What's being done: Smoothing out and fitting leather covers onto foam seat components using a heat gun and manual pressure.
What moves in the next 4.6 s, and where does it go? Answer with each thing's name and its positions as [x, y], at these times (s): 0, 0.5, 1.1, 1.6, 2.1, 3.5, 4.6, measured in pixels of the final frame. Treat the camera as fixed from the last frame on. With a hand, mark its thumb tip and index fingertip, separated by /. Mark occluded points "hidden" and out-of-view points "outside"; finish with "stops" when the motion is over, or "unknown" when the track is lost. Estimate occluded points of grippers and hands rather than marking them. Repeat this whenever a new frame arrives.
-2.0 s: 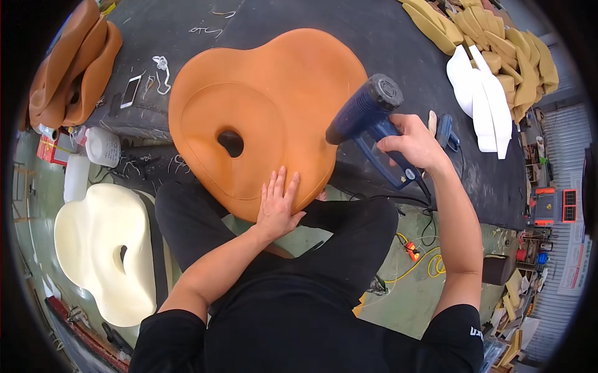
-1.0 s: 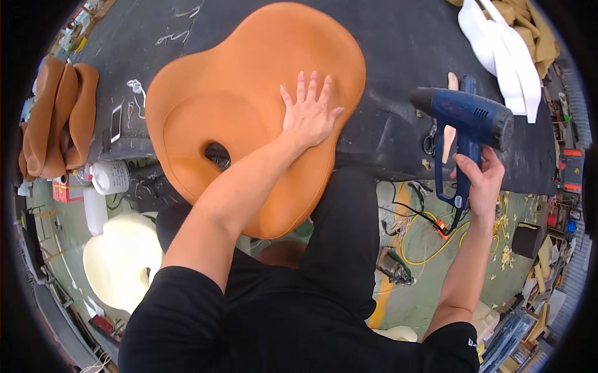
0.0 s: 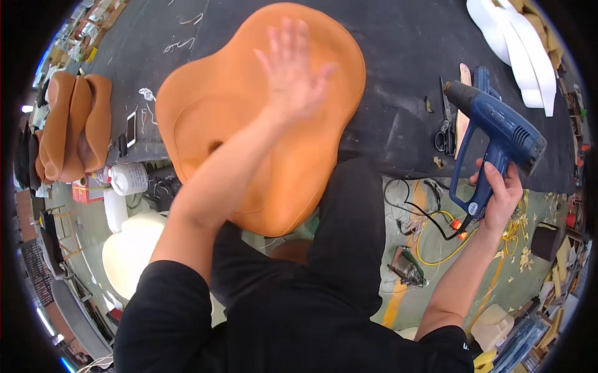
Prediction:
orange leather-covered seat cushion: [262, 114] [259, 116] [262, 115] [260, 116] [261, 114] [262, 117] [240, 104]
large blue heat gun: [497, 135] [495, 133] [499, 137] [501, 142] [503, 140] [490, 188] [392, 123]
left hand: [331, 77]/[302, 35] [334, 111]/[323, 72] [348, 101]/[325, 61] [303, 80]/[268, 47] [306, 107]/[288, 73] [292, 227]/[273, 187] [243, 213]/[212, 178]
right hand: [491, 162]/[492, 155] [484, 165]/[489, 155] [487, 169]/[491, 158] [490, 171]/[494, 161] [491, 170]/[495, 159] [471, 218]/[478, 206] [399, 155]/[405, 136]

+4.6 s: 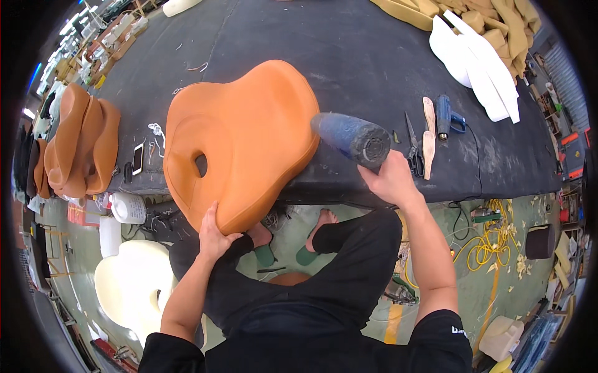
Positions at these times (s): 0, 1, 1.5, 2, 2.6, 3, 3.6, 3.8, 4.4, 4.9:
orange leather-covered seat cushion: [241, 142] [241, 141] [245, 137] [242, 145] [229, 151] [232, 185] [231, 177] [226, 173] stops
large blue heat gun: [357, 145] [423, 150] [452, 173] [449, 173] [415, 204] [379, 247] [354, 201] [355, 192] [353, 216] [400, 203]
left hand: [240, 237]/[215, 202] [311, 208]/[323, 186] [322, 193]/[327, 170] [285, 236]/[300, 213] [203, 219]/[188, 170] [188, 238]/[164, 188] [239, 260]/[243, 227] [253, 263]/[256, 226] [259, 257]/[265, 222] [293, 216]/[307, 166]
right hand: [366, 167]/[368, 153] [413, 172]/[419, 170] [444, 193]/[449, 190] [437, 200]/[447, 189] [405, 232]/[414, 220] [366, 283]/[370, 263] [346, 243]/[348, 212] [345, 234]/[348, 202] [348, 253]/[345, 239] [380, 236]/[387, 224]

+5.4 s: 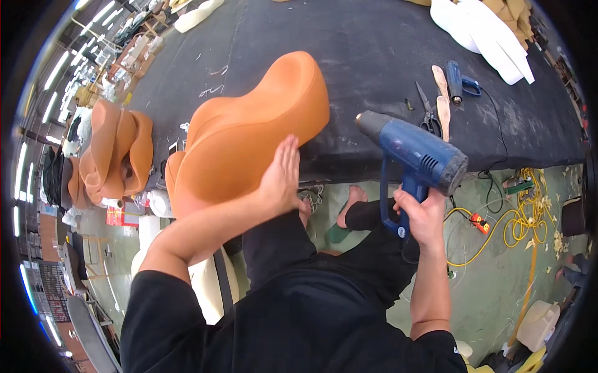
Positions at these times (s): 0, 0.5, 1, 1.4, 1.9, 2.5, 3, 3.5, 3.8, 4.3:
orange leather-covered seat cushion: [247, 135] [247, 138] [244, 134] [247, 137] [250, 135] [260, 144] [277, 143] [311, 142] [309, 138] [338, 138]
large blue heat gun: [415, 160] [372, 168] [372, 137] [379, 158] [347, 156] [456, 95] [432, 103] [482, 123] [475, 134] [489, 162]
left hand: [305, 204]/[297, 151] [305, 227]/[308, 194] [295, 237]/[293, 208] [178, 195]/[174, 179] [179, 182]/[179, 175] [385, 173]/[343, 120] [195, 145]/[206, 141] [238, 160]/[221, 153] [217, 161]/[223, 153] [317, 249]/[282, 194]
right hand: [400, 193]/[405, 185] [370, 207]/[372, 180] [365, 177]/[367, 148] [372, 196]/[372, 175] [351, 197]/[359, 192] [439, 122]/[447, 118] [410, 121]/[425, 111] [457, 130]/[469, 138] [452, 147]/[467, 155] [466, 171]/[483, 173]

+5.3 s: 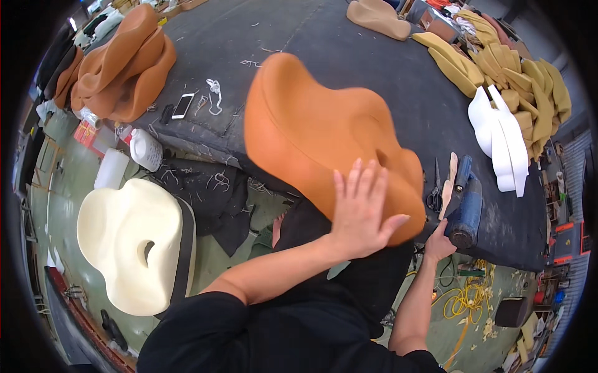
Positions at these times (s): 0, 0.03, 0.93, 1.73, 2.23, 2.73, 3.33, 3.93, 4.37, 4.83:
orange leather-covered seat cushion: [332, 145] [329, 147] [362, 153] [389, 167] [381, 161] [378, 158] [361, 151] [344, 139] [357, 141] [360, 145]
large blue heat gun: [466, 213] [466, 213] [441, 279] [399, 283] [432, 255] [434, 246] [422, 246] [460, 257] stops
left hand: [397, 212]/[378, 168] [403, 215]/[385, 167] [290, 144]/[263, 141] [351, 139]/[344, 126] [347, 131]/[333, 123] [346, 192]/[358, 151] [332, 238]/[355, 207] [335, 273]/[351, 234] [340, 271]/[357, 242] [284, 134]/[297, 89]
right hand: [444, 221]/[452, 225] [445, 220]/[456, 221] [417, 283]/[428, 276] [380, 303]/[388, 292] [408, 277]/[415, 272] [411, 271]/[426, 252] [405, 272]/[420, 248] [440, 274]/[451, 268] [435, 272]/[445, 266] [435, 272]/[440, 268]

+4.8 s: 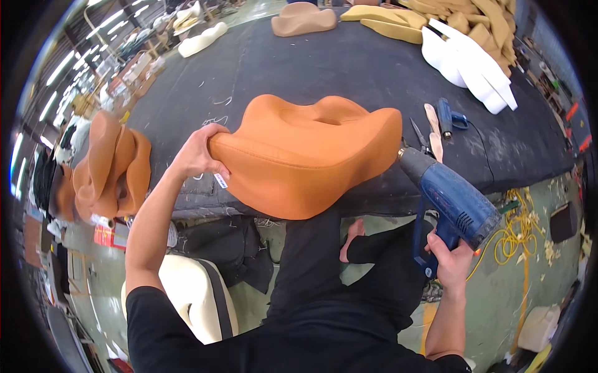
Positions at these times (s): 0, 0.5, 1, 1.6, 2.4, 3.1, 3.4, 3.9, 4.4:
orange leather-covered seat cushion: [304, 152] [339, 179] [347, 175] [335, 167] [346, 164] [344, 170] [339, 171] [350, 171] [335, 161]
large blue heat gun: [450, 205] [480, 229] [482, 194] [466, 162] [472, 152] [472, 147] [459, 153] [532, 174] [520, 205]
left hand: [232, 177]/[229, 135] [310, 242]/[302, 190] [332, 242]/[324, 208] [347, 233]/[336, 193] [338, 247]/[333, 212] [350, 275]/[357, 258] [355, 270]/[369, 254] [398, 269]/[436, 259] [341, 244]/[372, 228]
right hand: [432, 236]/[438, 229] [473, 268]/[480, 238] [481, 244]/[488, 206] [475, 205]/[480, 191] [489, 182]/[495, 184] [486, 182]/[495, 182] [475, 202]/[475, 190] [539, 204]/[539, 189] [525, 229]/[520, 221]

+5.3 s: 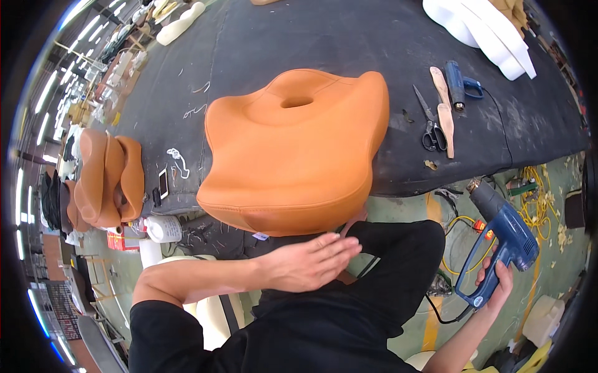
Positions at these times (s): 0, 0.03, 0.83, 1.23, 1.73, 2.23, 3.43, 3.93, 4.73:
orange leather-covered seat cushion: [292, 153] [291, 153] [298, 154] [300, 146] [305, 94] [304, 135] [307, 161] stops
large blue heat gun: [505, 235] [505, 231] [507, 229] [516, 245] [430, 298] [438, 279] [336, 304] [335, 305] [437, 281]
left hand: [323, 274]/[342, 256] [327, 269]/[345, 248] [246, 237]/[253, 237] [224, 193]/[246, 173] [225, 154]/[259, 124] [233, 181]/[265, 153] [278, 237]/[282, 212] [284, 238]/[293, 214] [297, 272]/[314, 236]
right hand: [502, 262]/[498, 247] [501, 260]/[497, 245] [501, 261]/[499, 242] [502, 281]/[505, 257] [413, 321]/[418, 316] [416, 312]/[418, 305] [360, 319]/[366, 305] [362, 320]/[366, 306] [415, 315]/[428, 302]

